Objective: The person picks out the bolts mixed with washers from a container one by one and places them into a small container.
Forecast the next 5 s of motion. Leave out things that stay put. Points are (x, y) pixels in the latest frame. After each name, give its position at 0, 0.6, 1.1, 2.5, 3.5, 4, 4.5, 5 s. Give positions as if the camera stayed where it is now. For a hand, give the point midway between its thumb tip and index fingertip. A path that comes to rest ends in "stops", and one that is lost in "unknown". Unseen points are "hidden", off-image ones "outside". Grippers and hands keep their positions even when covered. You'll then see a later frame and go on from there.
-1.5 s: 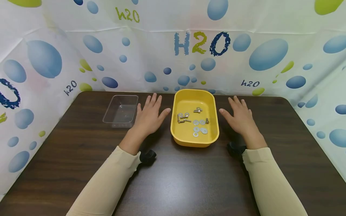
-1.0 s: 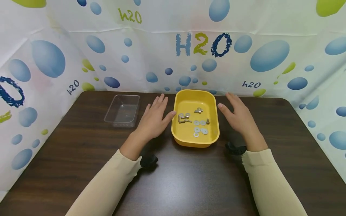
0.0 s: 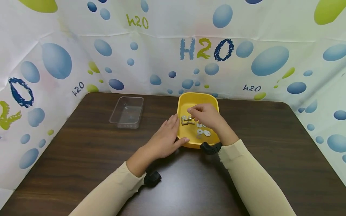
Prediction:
silver hex bolt: (188, 119) (188, 119) (188, 119) (185, 120) (186, 115) (185, 115) (186, 114) (186, 108)
right hand: (184, 111) (182, 107) (182, 115) (183, 122) (184, 115) (182, 116) (183, 115) (183, 110)

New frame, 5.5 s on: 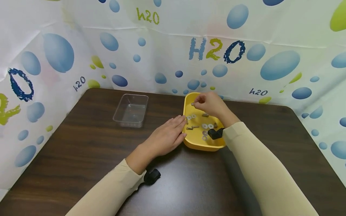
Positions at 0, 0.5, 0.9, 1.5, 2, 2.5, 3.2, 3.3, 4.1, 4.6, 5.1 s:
silver hex bolt: (194, 104) (191, 100) (184, 97) (173, 93) (158, 88) (141, 90) (135, 103) (134, 105) (132, 112) (132, 118) (132, 119)
left hand: (182, 128) (182, 125) (171, 119) (128, 109) unknown
right hand: (190, 105) (187, 101) (181, 99) (170, 96) (154, 90) (135, 92) (131, 104) (130, 105) (127, 113) (126, 117) (126, 119)

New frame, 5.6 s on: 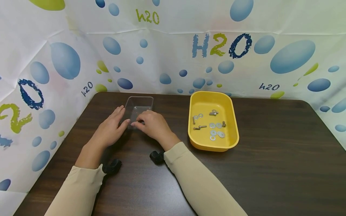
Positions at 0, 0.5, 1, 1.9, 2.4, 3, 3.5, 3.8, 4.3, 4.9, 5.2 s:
right hand: (130, 123) (130, 123) (130, 124) (127, 110) (153, 102) (194, 94) (194, 102) (193, 107) (190, 119) stops

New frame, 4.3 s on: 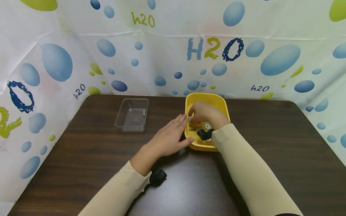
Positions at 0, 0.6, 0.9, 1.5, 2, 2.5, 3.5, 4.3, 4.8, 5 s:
short silver bolt: hidden hidden hidden (190, 121) (190, 121) (190, 122) (192, 117) (180, 103) (158, 101) (148, 103)
right hand: (185, 120) (184, 122) (185, 122) (186, 123) (186, 124) (187, 124) (189, 119) (176, 104) (154, 102) (143, 104)

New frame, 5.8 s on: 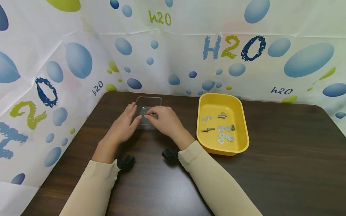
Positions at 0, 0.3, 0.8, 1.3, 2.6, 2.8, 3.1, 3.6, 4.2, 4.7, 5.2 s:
short silver bolt: (148, 116) (148, 119) (148, 120) (148, 122) hidden hidden hidden hidden (157, 115) stops
right hand: (142, 116) (142, 120) (142, 121) (142, 122) (142, 125) (142, 125) (141, 125) (139, 118) (157, 107) (193, 101) (204, 110)

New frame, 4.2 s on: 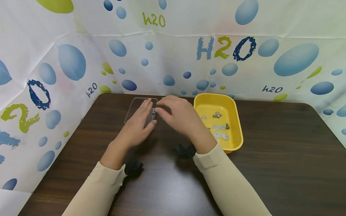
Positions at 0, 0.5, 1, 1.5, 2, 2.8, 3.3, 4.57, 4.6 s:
thin silver bolt: (206, 128) (206, 128) (206, 128) (206, 128) (206, 128) (205, 124) (204, 121) (204, 115) (204, 115)
left hand: (150, 111) (171, 119) (194, 128) unknown
right hand: (153, 107) (188, 101) (199, 109) (199, 119) (199, 124) (202, 131) (202, 124) (200, 119) (200, 119)

